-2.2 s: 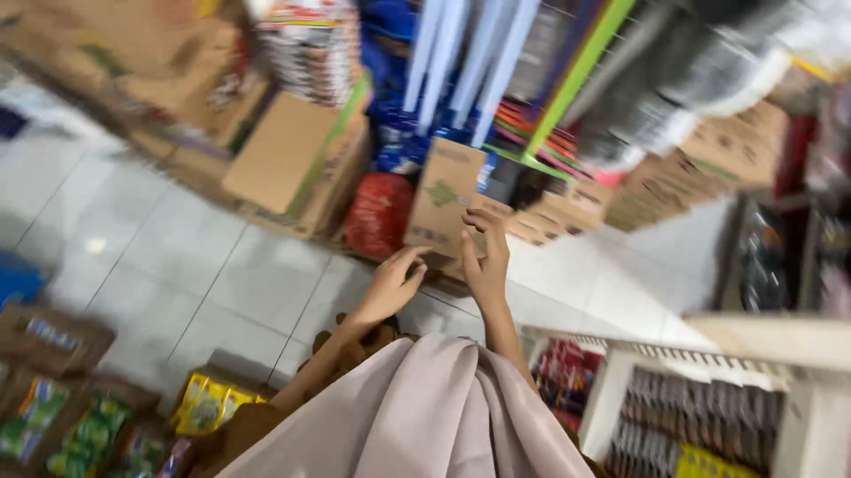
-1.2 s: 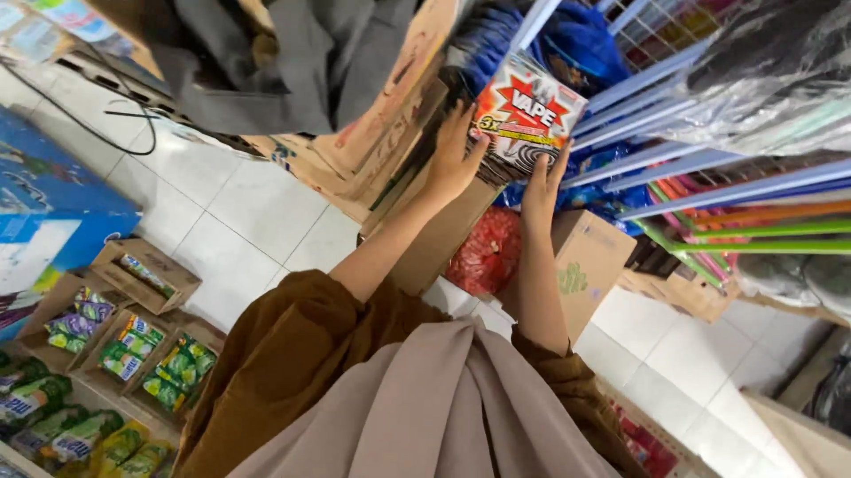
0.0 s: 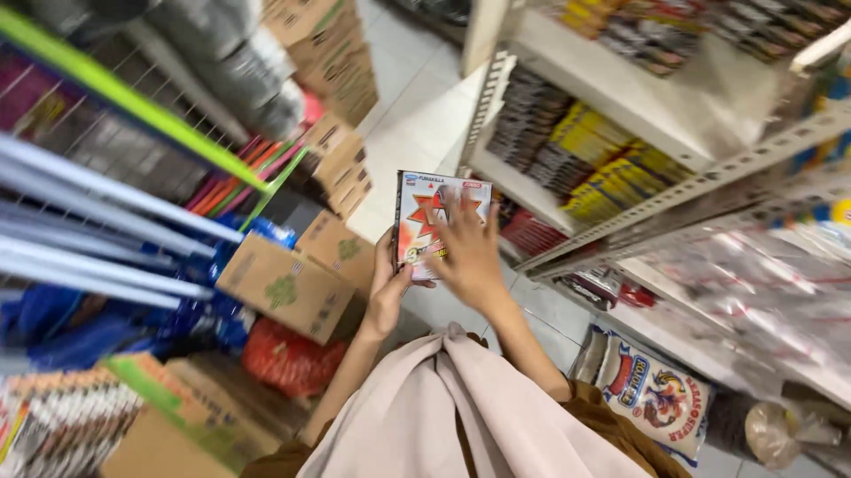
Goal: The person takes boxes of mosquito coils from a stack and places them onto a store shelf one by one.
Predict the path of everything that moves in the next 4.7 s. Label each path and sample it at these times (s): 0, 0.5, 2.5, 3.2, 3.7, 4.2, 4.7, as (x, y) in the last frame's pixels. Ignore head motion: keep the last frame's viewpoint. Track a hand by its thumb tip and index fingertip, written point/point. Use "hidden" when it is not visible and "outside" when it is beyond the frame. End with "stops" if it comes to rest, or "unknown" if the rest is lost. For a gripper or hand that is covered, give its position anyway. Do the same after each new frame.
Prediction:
white and red VAPE mosquito coil box: (443, 226) (672, 76) outside hidden hidden hidden hidden
white and red VAPE mosquito coil box: hidden hidden hidden hidden hidden outside (111, 332)
left hand: (408, 266)/(399, 226) (578, 125)/(559, 86) outside (451, 235)/(433, 218) (274, 396)/(249, 392) (18, 391)/outside (124, 372)/(123, 367)
right hand: (426, 255)/(437, 205) (675, 150)/(693, 105) outside (459, 209)/(439, 190) (302, 343)/(278, 340) (81, 351)/(77, 322) (179, 306)/(178, 304)

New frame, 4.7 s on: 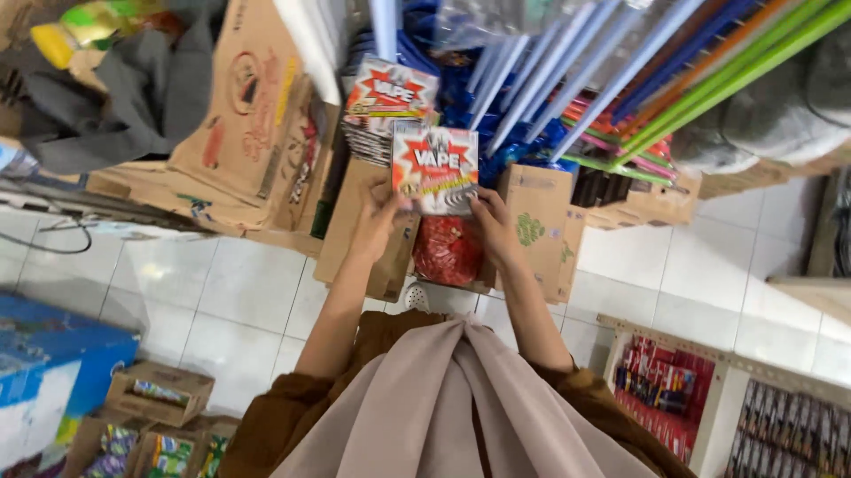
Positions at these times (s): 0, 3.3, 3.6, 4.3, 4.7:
white and red VAPE mosquito coil box: (435, 169) hidden outside hidden hidden

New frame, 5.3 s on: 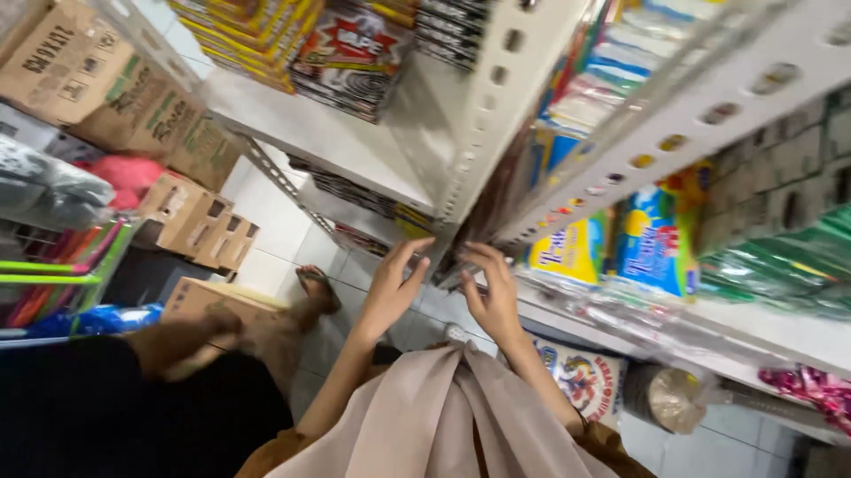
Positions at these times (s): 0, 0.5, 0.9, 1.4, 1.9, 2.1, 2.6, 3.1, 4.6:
white and red VAPE mosquito coil box: hidden hidden hidden hidden outside outside outside outside (510, 153)
left hand: (427, 257)/(430, 235) (443, 244)/(439, 222) (322, 297)/(312, 276) (156, 475)/(141, 466) outside outside outside outside (467, 181)/(466, 121)
right hand: (463, 268)/(465, 252) (459, 259)/(455, 238) (339, 288)/(325, 274) (128, 434)/(104, 431) outside outside outside outside (505, 205)/(559, 194)

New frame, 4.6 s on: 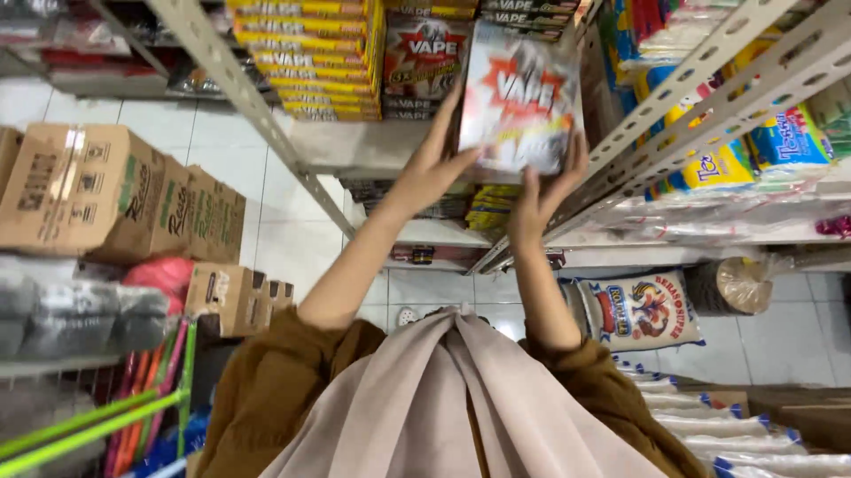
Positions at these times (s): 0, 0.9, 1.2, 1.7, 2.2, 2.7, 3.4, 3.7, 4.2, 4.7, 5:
white and red VAPE mosquito coil box: (521, 101) hidden hidden outside outside stops
left hand: (475, 153)/(454, 89) (505, 23)/outside (506, 22)/outside (476, 23)/outside (423, 246)/(416, 203) (317, 463)/(298, 447) outside outside outside outside outside
right hand: (523, 168)/(578, 138) outside outside outside (481, 226)/(486, 205) (337, 381)/(324, 374) outside outside outside outside outside

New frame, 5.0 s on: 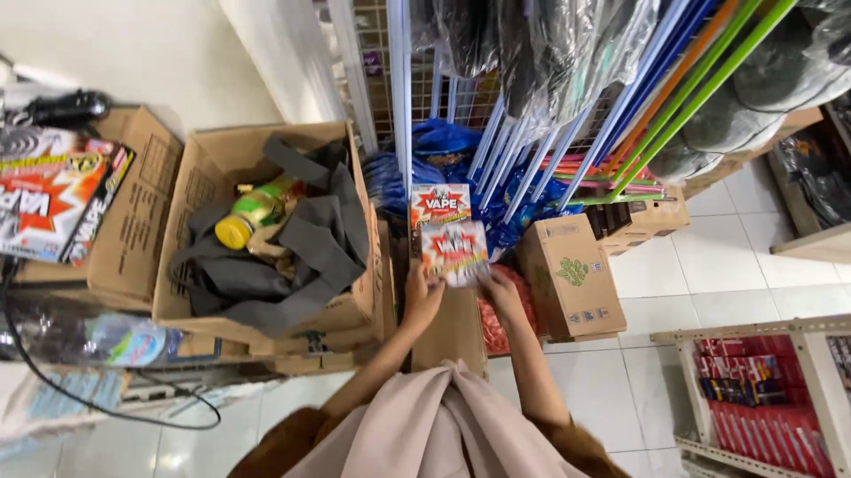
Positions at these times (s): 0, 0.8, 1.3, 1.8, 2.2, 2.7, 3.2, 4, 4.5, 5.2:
white and red VAPE mosquito coil box: (455, 252) (628, 396) outside outside outside outside outside hidden hidden hidden
left hand: (442, 278)/(426, 259) (570, 382)/(577, 349) outside/(763, 464) outside outside outside outside outside (698, 412)/(690, 389) (555, 392)/(539, 377)
right hand: (480, 274)/(475, 273) (597, 384)/(639, 360) outside outside outside outside outside outside (780, 355)/(792, 326) (572, 334)/(561, 313)

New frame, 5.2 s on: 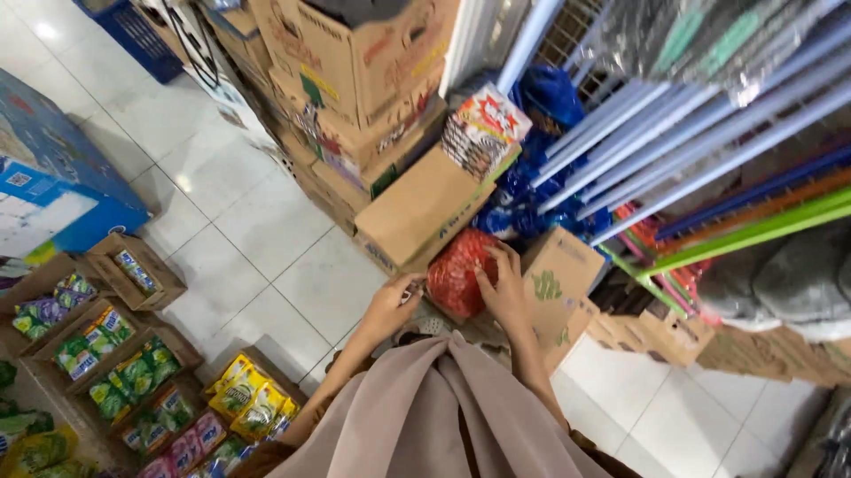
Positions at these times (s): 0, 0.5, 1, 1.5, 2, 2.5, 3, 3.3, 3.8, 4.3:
white and red VAPE mosquito coil box: (491, 119) (491, 119) (475, 114) (461, 138) (484, 225) (505, 449) outside outside outside outside
left hand: (420, 292)/(422, 274) (424, 191)/(424, 164) (460, 121)/(441, 88) (438, 141)/(439, 142) (446, 222)/(471, 213) (462, 392)/(505, 386) outside outside outside outside
right hand: (476, 267)/(485, 246) (456, 206)/(469, 185) (471, 152)/(497, 157) (472, 179)/(475, 183) (452, 196)/(494, 189) (470, 398)/(521, 417) outside outside outside outside

